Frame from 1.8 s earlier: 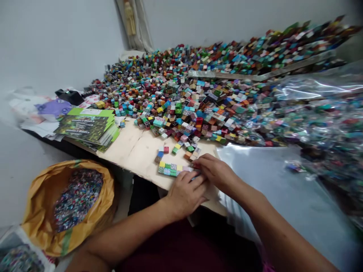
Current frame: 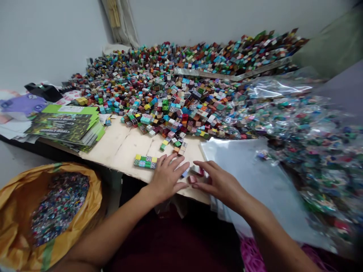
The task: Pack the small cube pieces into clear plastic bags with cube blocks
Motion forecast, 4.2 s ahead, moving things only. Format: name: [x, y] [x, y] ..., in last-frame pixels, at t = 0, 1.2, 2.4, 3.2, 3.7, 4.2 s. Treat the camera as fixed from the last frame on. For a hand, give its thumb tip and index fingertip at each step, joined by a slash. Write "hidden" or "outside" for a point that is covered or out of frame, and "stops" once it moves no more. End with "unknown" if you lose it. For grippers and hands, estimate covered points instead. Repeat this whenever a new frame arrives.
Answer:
long block of joined colorful cubes: [154, 163] [160, 163] [161, 166] [163, 165] [154, 166] [156, 165]
left hand: [188, 184]/[189, 165] [180, 176]/[182, 162] [136, 168]/[140, 153] [146, 172]/[144, 152] [151, 162]/[154, 148] [146, 169]/[146, 149]
right hand: [194, 180]/[193, 164] [200, 165]/[199, 156] [184, 174]/[180, 163] [176, 172]/[175, 156] [168, 174]/[162, 165] unknown

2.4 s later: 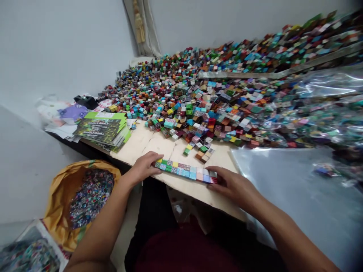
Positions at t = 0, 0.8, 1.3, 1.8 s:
long block of joined colorful cubes: [185, 171] [187, 170] [178, 170] [180, 169]
left hand: [159, 170]/[163, 156] [169, 176]/[167, 156] [175, 165]/[178, 152] [169, 173]/[169, 152]
right hand: [212, 183]/[206, 169] [202, 179]/[201, 162] [192, 180]/[187, 170] unknown

